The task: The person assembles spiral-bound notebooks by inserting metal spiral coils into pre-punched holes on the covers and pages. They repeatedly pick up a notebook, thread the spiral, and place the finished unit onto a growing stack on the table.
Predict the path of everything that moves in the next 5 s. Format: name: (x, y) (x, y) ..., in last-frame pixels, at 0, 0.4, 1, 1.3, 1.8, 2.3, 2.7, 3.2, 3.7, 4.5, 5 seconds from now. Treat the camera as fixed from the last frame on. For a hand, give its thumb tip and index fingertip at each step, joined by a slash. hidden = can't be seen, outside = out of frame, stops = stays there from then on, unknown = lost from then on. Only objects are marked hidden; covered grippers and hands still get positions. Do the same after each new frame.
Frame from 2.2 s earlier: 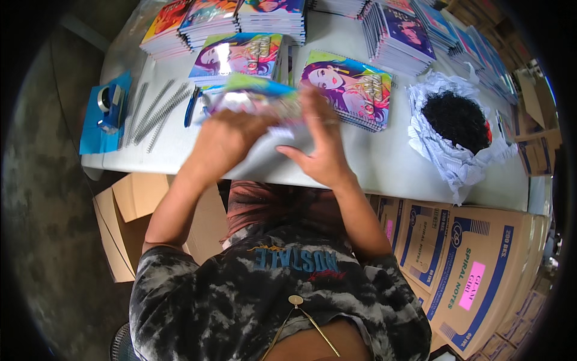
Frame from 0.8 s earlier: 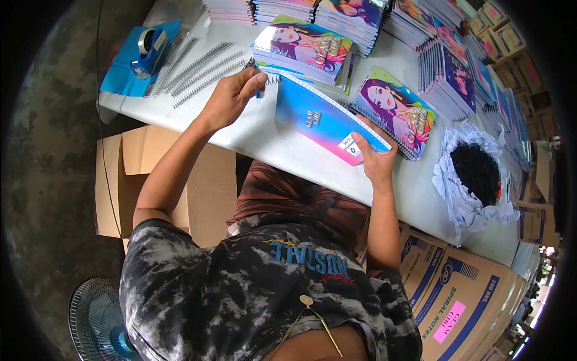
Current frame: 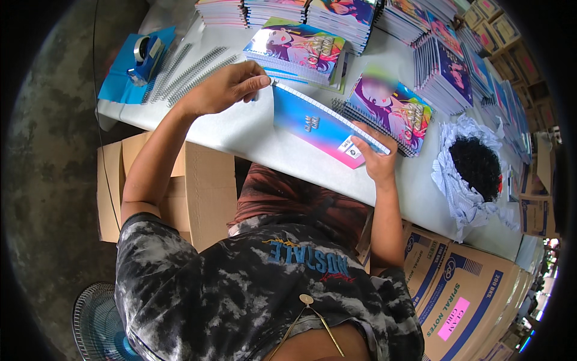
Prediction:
Glam Girl notebook with blue-pink back cover: (325, 126) (323, 126) (305, 143) (303, 144) (309, 145) (309, 137) (320, 138) (317, 138) (314, 145) (301, 163) (301, 162)
metal spiral coil: (248, 79) (246, 78) (224, 81) (225, 83) (240, 83) (250, 80) (271, 86) (259, 91) (261, 93) (251, 110) (260, 106)
blue-handled pliers: (245, 77) (245, 77) (245, 77) (245, 77) (245, 77) (245, 77) (245, 77) (245, 77) (245, 77) (245, 77) (208, 51)
left hand: (268, 91)/(262, 86) (264, 95)/(270, 74) (277, 129)/(235, 73) (288, 170)/(274, 108) (280, 143)/(233, 74) (299, 159)/(283, 104) (299, 104)/(307, 72) (289, 109)/(297, 98) (294, 115)/(296, 101) (218, 57)/(216, 56) (216, 54)/(202, 53)
right hand: (354, 139)/(354, 125) (349, 139)/(347, 126) (334, 157)/(328, 143) (332, 158)/(324, 144) (335, 156)/(327, 140) (329, 145)/(329, 128) (339, 143)/(340, 125) (338, 145)/(336, 128) (341, 147)/(339, 132) (332, 148)/(328, 141) (333, 153)/(330, 144)

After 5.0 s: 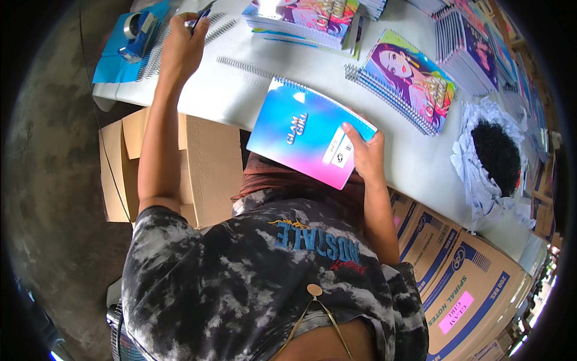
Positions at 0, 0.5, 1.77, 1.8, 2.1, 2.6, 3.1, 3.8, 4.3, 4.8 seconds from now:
Glam Girl notebook with blue-pink back cover: (309, 134) (318, 133) (305, 137) (304, 138) (308, 134) (339, 99) (335, 103) (322, 129) (322, 138) (332, 123)
metal spiral coil: (261, 72) (270, 67) (287, 63) (288, 61) (288, 59) (285, 35) (279, 45) (260, 63) (269, 68) (251, 62)
blue-handled pliers: (198, 18) (281, 108) (301, 99) (303, 97) (288, 105) (236, 71) (233, 72) (227, 74) stops
left hand: (208, 20)/(193, 21) (291, 122)/(280, 111) (298, 106)/(286, 102) (301, 111)/(287, 103) (276, 85)/(285, 102) (237, 58)/(233, 45) (313, 64)/(324, 50) (312, 74)/(305, 72) (320, 81)/(304, 82) (297, 89)/(307, 76)
right hand: (345, 125)/(342, 115) (344, 126)/(342, 114) (334, 147)/(330, 120) (335, 149)/(330, 120) (336, 142)/(332, 118) (364, 133)/(364, 119) (367, 109)/(367, 92) (370, 113)/(366, 94) (378, 121)/(371, 103) (359, 136)/(358, 118)

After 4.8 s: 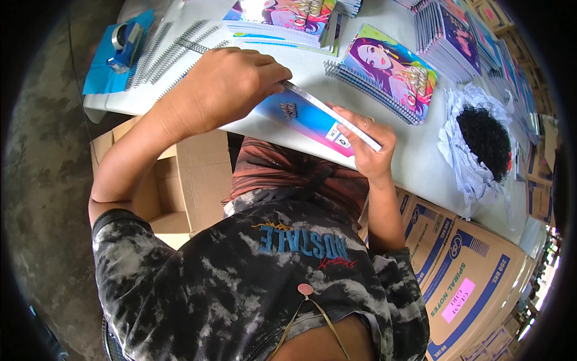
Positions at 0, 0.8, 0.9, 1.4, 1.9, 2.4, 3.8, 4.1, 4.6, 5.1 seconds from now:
Glam Girl notebook with blue-pink back cover: (311, 116) (308, 127) (305, 132) (304, 145) (288, 166) (292, 144) (316, 145) (300, 140) (304, 139) (306, 134)
metal spiral coil: (230, 63) (229, 78) (235, 79) (275, 101) (276, 101) (285, 77) (274, 71) (276, 73) (272, 59) (272, 59)
blue-handled pliers: (209, 77) (209, 77) (209, 77) (209, 77) (209, 77) (209, 77) (277, 84) (266, 85) stops
left hand: (275, 86)/(283, 73) (281, 94)/(275, 81) (286, 93)/(278, 83) (304, 116)/(301, 106) (311, 78)/(301, 106) (291, 61)/(278, 59) (283, 104)/(271, 97) (271, 103)/(260, 97) stops
right hand: (340, 127)/(336, 109) (345, 119)/(342, 102) (346, 119)/(343, 100) (318, 120)/(322, 108) (309, 128)/(304, 121) (316, 114)/(320, 108) (317, 113)/(327, 102) (307, 109)/(312, 102) (306, 114)/(315, 107) (309, 103)/(313, 99)

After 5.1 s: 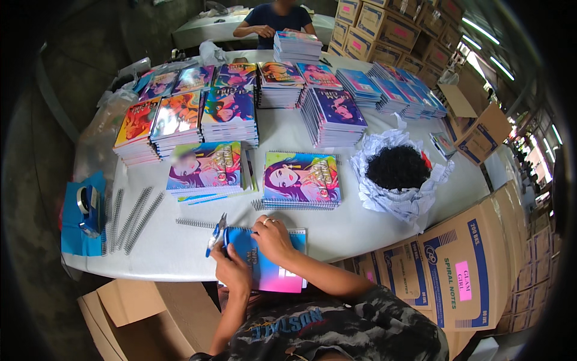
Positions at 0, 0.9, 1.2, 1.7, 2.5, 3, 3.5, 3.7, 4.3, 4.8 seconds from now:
Glam Girl notebook with blue-pink back cover: (263, 259) (252, 242) stops
metal spiral coil: (215, 226) (215, 226) (215, 226) (215, 226) (215, 226) (215, 226) (215, 226) (208, 212) (217, 236) (214, 226)
blue-handled pliers: (218, 235) (167, 237) stops
left hand: (229, 246)/(219, 244) (259, 238)/(241, 216) unknown
right hand: (254, 236)/(256, 232) (414, 160)/(414, 159) (428, 156)/(425, 156) (422, 154)/(421, 152) (293, 242)/(288, 237) (274, 264)/(273, 259) (259, 257)/(257, 244) (253, 231)/(249, 211) (253, 242)/(250, 232) (251, 230)/(249, 217)

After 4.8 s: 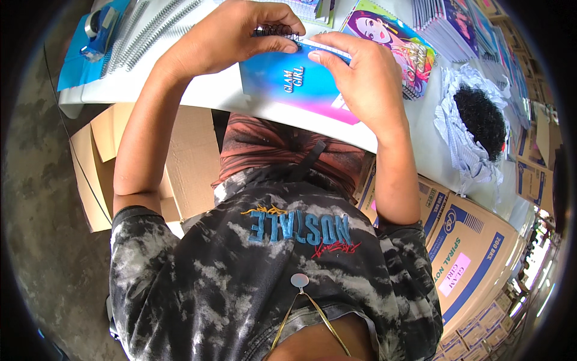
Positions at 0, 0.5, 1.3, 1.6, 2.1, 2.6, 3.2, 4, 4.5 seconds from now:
metal spiral coil: (261, 32) (253, 23) (253, 21) (255, 22) (255, 23) (253, 21) (260, 16) (269, 10) (267, 10)
left hand: (300, 46)/(300, 32) (280, 24)/(288, 5) (292, 53)/(284, 47) (292, 49)/(288, 46) (289, 49)/(282, 55) (285, 49)/(276, 47) (275, 39)/(279, 25) (301, 40)/(297, 30) (290, 44)/(283, 40)
right hand: (315, 57)/(319, 42) (311, 45)/(309, 36) (308, 47)/(307, 39) (308, 48)/(310, 39) (310, 53)/(308, 42) (310, 52)/(307, 39) (311, 50)/(305, 47) (314, 50)/(315, 39) (311, 59)/(310, 45)

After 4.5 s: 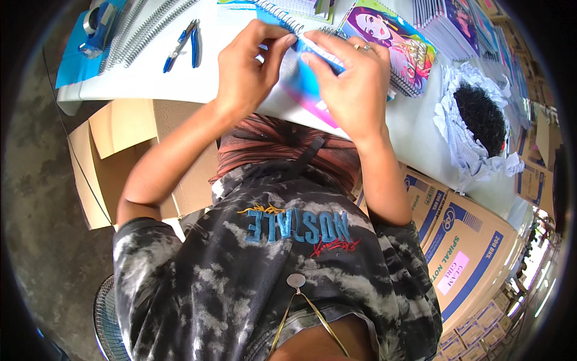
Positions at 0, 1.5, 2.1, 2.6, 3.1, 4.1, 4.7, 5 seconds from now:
Glam Girl notebook with blue-pink back cover: (302, 72) (270, 38) (302, 54) (300, 50) (292, 46) (286, 63) stops
metal spiral coil: (266, 6) (348, 98) (371, 29) (358, 41) (358, 39) (377, 75) stops
left hand: (289, 39)/(282, 36) outside outside (283, 5)/outside (316, 41)/(312, 42) (324, 34)/(315, 38) (322, 35)/(312, 36) (325, 39)/(317, 41)
right hand: (310, 54)/(308, 40) (310, 6)/(303, 21) outside (325, 40)/(328, 25) (329, 40)/(327, 26) (334, 37)/(335, 23) (335, 37)/(335, 22) (338, 39)/(337, 24)

